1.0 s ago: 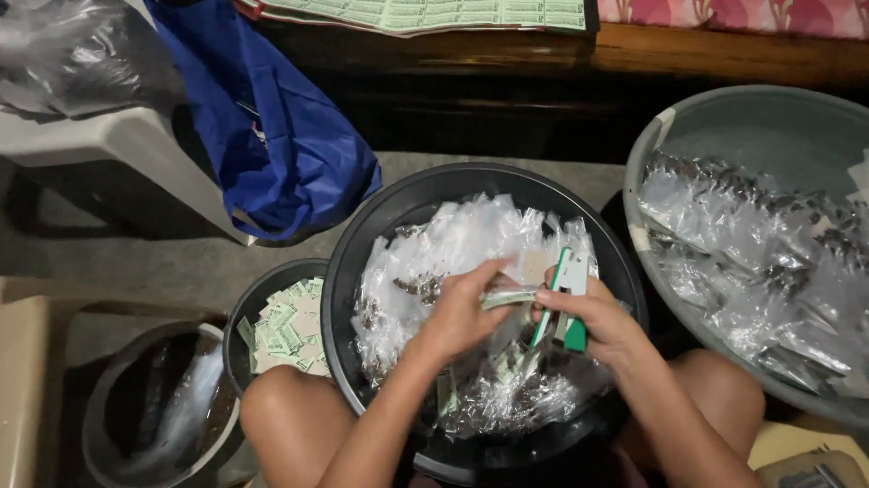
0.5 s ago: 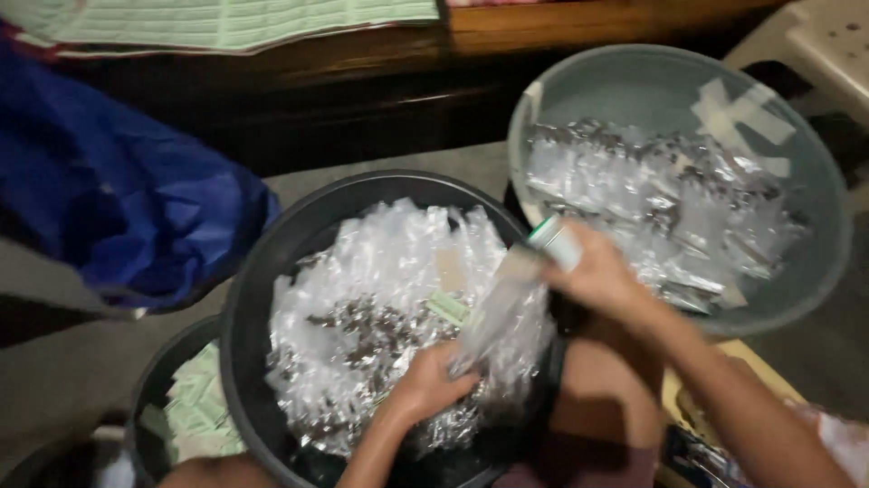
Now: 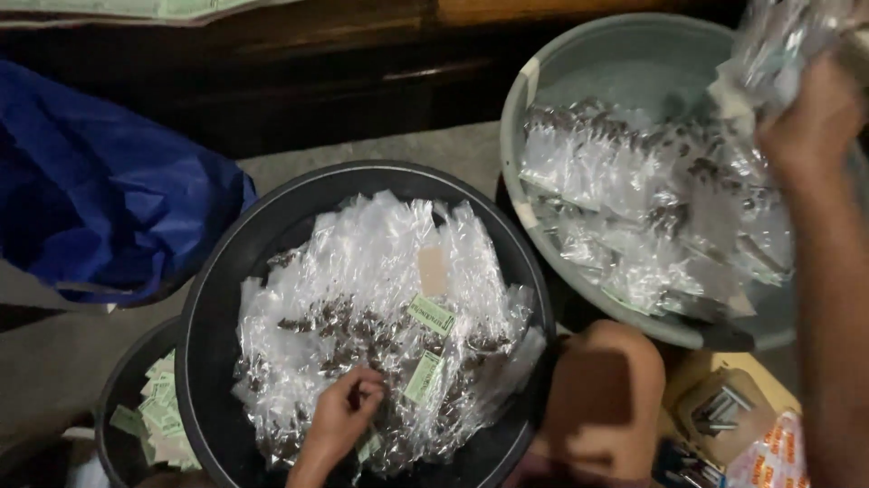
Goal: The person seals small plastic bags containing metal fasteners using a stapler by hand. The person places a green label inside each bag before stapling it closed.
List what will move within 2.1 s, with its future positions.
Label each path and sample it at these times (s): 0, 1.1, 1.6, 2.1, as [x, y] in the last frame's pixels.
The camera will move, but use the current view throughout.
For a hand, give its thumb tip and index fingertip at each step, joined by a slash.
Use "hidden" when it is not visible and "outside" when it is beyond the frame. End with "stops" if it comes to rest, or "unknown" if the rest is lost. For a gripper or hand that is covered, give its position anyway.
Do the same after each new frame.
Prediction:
green and white stapler: hidden [506, 256] [542, 233] [512, 267]
green paper label: [430, 316] [456, 269] [495, 236] [459, 271]
left hand: [378, 400]/[383, 382] [415, 265]/[413, 258] [375, 265]/[373, 267] [363, 295]/[362, 290]
right hand: [769, 114]/[794, 65] [469, 278]/[488, 254] [508, 244]/[525, 234] [472, 282]/[489, 267]

